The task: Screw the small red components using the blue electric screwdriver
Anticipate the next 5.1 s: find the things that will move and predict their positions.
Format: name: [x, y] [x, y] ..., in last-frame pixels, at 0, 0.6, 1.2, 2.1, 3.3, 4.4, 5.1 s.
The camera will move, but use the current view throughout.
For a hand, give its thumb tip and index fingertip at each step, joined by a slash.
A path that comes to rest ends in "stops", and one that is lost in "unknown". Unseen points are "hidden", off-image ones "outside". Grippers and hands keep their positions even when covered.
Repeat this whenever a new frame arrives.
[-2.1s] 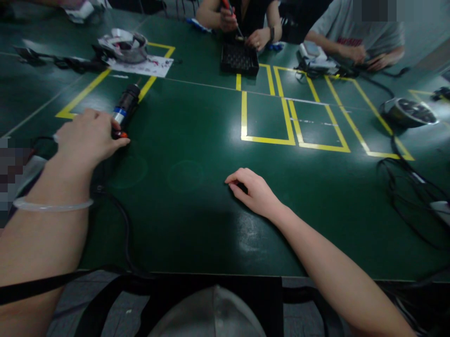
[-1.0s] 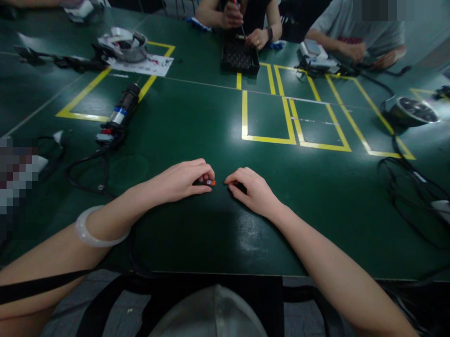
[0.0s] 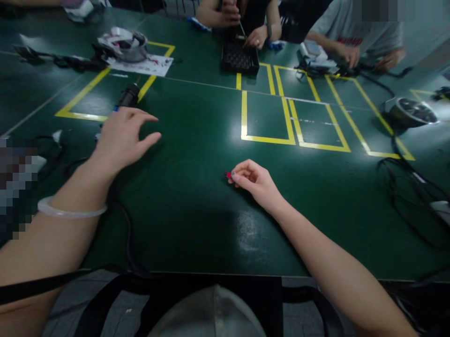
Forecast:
blue and black electric screwdriver: [122, 106] [127, 110] [196, 138] [210, 151] [210, 152] hidden [126, 111]
small red component: [231, 175] [234, 173] [228, 178] [217, 184] [212, 181] hidden [120, 129]
left hand: [162, 135]/[155, 122] [136, 133]/[115, 119] [203, 167]/[199, 141] [219, 188]/[218, 154] [219, 182]/[218, 158] unknown
right hand: [231, 176]/[234, 176] [237, 170]/[240, 173] [233, 185]/[229, 176] [221, 187]/[221, 188] [226, 186]/[220, 185] [234, 181]/[229, 180] [233, 182]/[228, 181]

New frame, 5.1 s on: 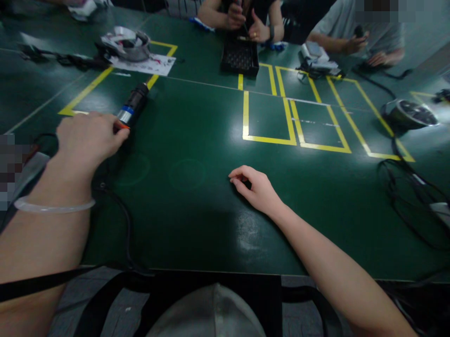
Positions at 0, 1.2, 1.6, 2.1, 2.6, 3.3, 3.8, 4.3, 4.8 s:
blue and black electric screwdriver: [129, 110] [129, 110] [129, 110] [129, 110] [165, 125] [215, 147] [225, 158] stops
small red component: [123, 127] [225, 185] [224, 187] [233, 179] [232, 180] [230, 178] [222, 188] [219, 188] [218, 186]
left hand: [134, 129]/[118, 130] [221, 191]/[221, 187] [220, 191]/[219, 188] [158, 132]/[139, 108] unknown
right hand: [235, 181]/[230, 181] [225, 192]/[228, 184] [226, 192]/[228, 188] [235, 182]/[237, 179] [235, 183]/[237, 180] [233, 183]/[235, 179] [224, 191]/[227, 191] [224, 192]/[221, 193] [223, 188]/[222, 190]

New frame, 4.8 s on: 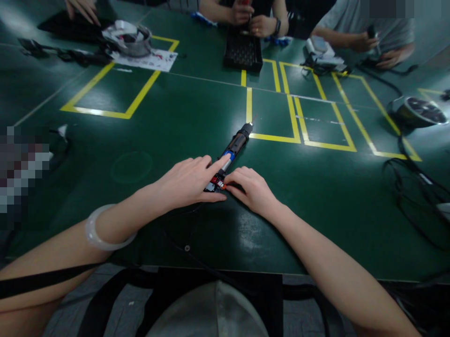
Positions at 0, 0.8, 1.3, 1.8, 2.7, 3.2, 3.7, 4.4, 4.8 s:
blue and black electric screwdriver: [229, 155] [230, 155] [212, 140] [148, 111] [140, 108] stops
small red component: [221, 184] [221, 183] [199, 165] [140, 131] [129, 122] [214, 173] [224, 184] [230, 178] [234, 175]
left hand: [225, 194]/[228, 156] [224, 186]/[230, 155] [207, 167]/[208, 139] [157, 138]/[140, 109] [145, 122]/[127, 120] [219, 179]/[215, 172] [229, 188]/[223, 184] [228, 183]/[227, 178] [212, 157]/[215, 152]
right hand: [227, 186]/[225, 188] [229, 184]/[233, 186] [236, 182]/[239, 185] [237, 182]/[239, 186] [237, 182]/[238, 186] [232, 184]/[233, 184] [226, 189]/[231, 182] [230, 186]/[234, 178] [237, 173]/[240, 175]

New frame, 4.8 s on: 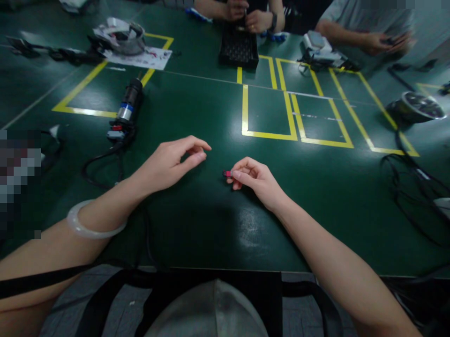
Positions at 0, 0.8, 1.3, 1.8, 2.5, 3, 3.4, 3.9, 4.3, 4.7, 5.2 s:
blue and black electric screwdriver: [127, 107] [128, 106] [139, 109] [200, 132] [225, 149] [225, 149] [225, 149] [225, 150] [223, 148] [178, 120] [133, 105]
small red component: [229, 174] [233, 176] [234, 175] [233, 175] [224, 178] [222, 178] [220, 176] [219, 178] [215, 176] [174, 144] [127, 127]
left hand: [206, 156]/[209, 150] [141, 135]/[117, 126] [152, 140]/[130, 128] [202, 167]/[189, 150] [220, 184]/[216, 163] [220, 184]/[214, 161] [220, 184]/[215, 162] [225, 182]/[224, 151] [219, 178]/[224, 151] [185, 146]/[177, 123] [141, 128]/[128, 111]
right hand: [231, 172]/[234, 174] [237, 178]/[234, 177] [239, 178]/[234, 177] [237, 178]/[234, 177] [227, 183]/[227, 185] [226, 183]/[224, 184] [225, 183]/[222, 183] [229, 182]/[222, 182] [236, 178]/[230, 177] stops

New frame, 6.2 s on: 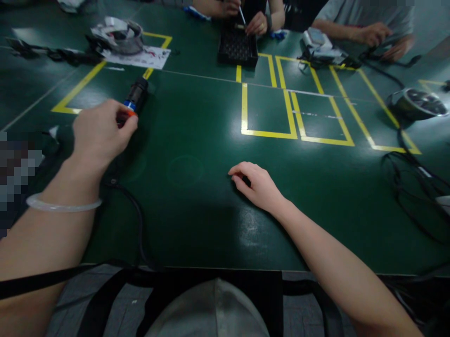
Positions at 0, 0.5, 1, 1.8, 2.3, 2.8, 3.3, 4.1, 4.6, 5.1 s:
blue and black electric screwdriver: [131, 104] [131, 104] [131, 104] [139, 108] [143, 110] [199, 133] [221, 147] stops
small red component: [129, 112] [217, 174] [220, 184] [228, 180] [227, 180] [226, 179] [223, 176] [219, 176] stops
left hand: [141, 120]/[133, 116] [217, 180]/[221, 174] [220, 187]/[218, 182] unknown
right hand: [236, 178]/[230, 179] [227, 181]/[226, 179] [226, 190]/[225, 184] [234, 184]/[230, 180] [233, 184]/[229, 181] [232, 182]/[229, 182] [227, 181]/[226, 182] [223, 180]/[219, 181] [222, 178]/[217, 181] [226, 179]/[219, 179]

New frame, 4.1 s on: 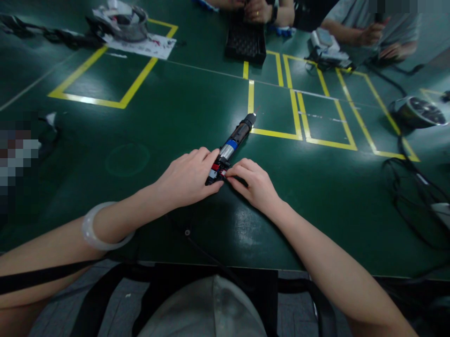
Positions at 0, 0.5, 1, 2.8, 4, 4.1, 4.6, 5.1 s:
blue and black electric screwdriver: [232, 144] [233, 145] [236, 145] [131, 90] stops
small red component: [224, 173] [222, 172] [221, 171] [114, 115] [139, 101] [174, 122] [227, 174] [229, 176]
left hand: [221, 180]/[219, 155] [223, 180]/[220, 159] [226, 175]/[216, 155] [130, 116]/[98, 100] [149, 110]/[142, 103] [181, 129]/[177, 124] [224, 176]/[229, 172] [218, 169]/[220, 154]
right hand: [229, 178]/[225, 179] [228, 176]/[223, 178] [232, 176]/[225, 177] [241, 177]/[234, 175] [240, 176]/[235, 177] [240, 177]/[234, 177] [229, 180]/[231, 178] [230, 184]/[232, 179]

